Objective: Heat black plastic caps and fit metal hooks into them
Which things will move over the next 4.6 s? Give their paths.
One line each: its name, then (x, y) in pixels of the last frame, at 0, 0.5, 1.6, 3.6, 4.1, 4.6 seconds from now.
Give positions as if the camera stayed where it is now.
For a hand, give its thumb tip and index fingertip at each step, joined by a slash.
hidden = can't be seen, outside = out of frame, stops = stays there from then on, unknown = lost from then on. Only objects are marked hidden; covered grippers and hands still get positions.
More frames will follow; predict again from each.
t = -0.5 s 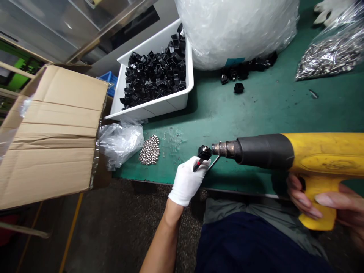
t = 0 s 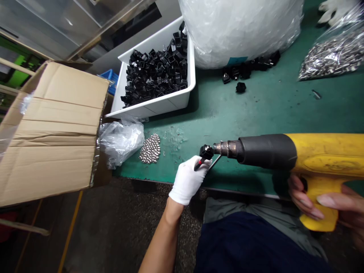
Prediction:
red and black pliers: (200, 162) (201, 162) (201, 163) (209, 163) (225, 174) (258, 171)
black plastic cap with metal insert: (206, 152) (207, 151) (208, 152) (207, 144) (224, 154) (261, 148)
left hand: (208, 162)/(205, 166) (208, 162)/(205, 166) (209, 162)/(204, 168) (218, 167)/(217, 173) (240, 179)/(240, 170) (283, 208)/(276, 184)

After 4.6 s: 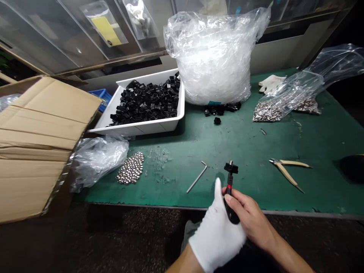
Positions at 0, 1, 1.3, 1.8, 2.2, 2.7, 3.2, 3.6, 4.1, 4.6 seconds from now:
red and black pliers: (229, 187) (251, 187) (249, 189) (245, 186) (242, 184) (239, 194) (243, 202) (242, 206) (244, 206) (241, 205)
L-shaped metal hex key: (198, 177) (208, 180) (205, 182) (206, 186) (207, 182) (209, 182) (210, 186) (213, 192) (214, 191) (209, 183)
black plastic cap with metal insert: (231, 168) (235, 183) (233, 185) (227, 184) (218, 179) (216, 182) (220, 188) (224, 196) (228, 191) (230, 188)
left hand: (248, 217)/(243, 198) (206, 190)/(209, 197) (207, 191)/(208, 196) (208, 193)/(210, 198) (208, 190)/(211, 196) (205, 190)/(207, 197) (205, 193)/(208, 197) (208, 197)/(211, 202) (214, 196)/(218, 205) (216, 190)/(219, 200)
right hand: (226, 195)/(218, 192) (254, 198)/(248, 181) (251, 199)/(245, 182) (249, 197)/(245, 181) (245, 197)/(245, 177) (241, 197)/(240, 212) (248, 203)/(244, 219) (247, 205)/(240, 221) (244, 217)/(243, 224) (238, 219)/(236, 219)

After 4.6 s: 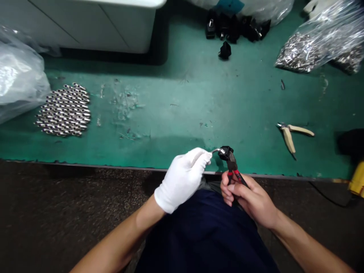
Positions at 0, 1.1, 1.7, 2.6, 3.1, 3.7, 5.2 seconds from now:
red and black pliers: (234, 172) (224, 167) (219, 165) (228, 170) (244, 178) (240, 176) (206, 105)
L-shaped metal hex key: (213, 152) (209, 147) (206, 145) (207, 151) (215, 161) (209, 157) hidden
black plastic cap with metal insert: (225, 153) (222, 149) (219, 146) (222, 151) (230, 163) (229, 158) hidden
left hand: (207, 155)/(209, 167) (203, 152)/(207, 160) (200, 151)/(203, 161) (203, 158)/(205, 169) (212, 165)/(205, 179) (207, 162)/(207, 177) unknown
right hand: (228, 186)/(225, 186) (215, 185)/(214, 182) (208, 180)/(207, 177) (222, 180)/(220, 184) (244, 188)/(240, 189) (236, 186)/(232, 186) (207, 117)/(207, 100)

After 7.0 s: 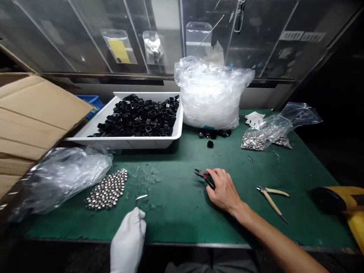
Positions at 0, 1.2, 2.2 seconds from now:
red and black pliers: (205, 177) (215, 174) (207, 214)
L-shaped metal hex key: (137, 200) (156, 186) (163, 191)
black plastic cap with metal insert: (210, 144) (204, 161) (197, 195)
left hand: (139, 212)/(143, 217) (158, 192)/(156, 189) (216, 222)/(217, 225)
right hand: (210, 183)/(208, 169) (215, 183)/(210, 183) (221, 218)/(203, 225)

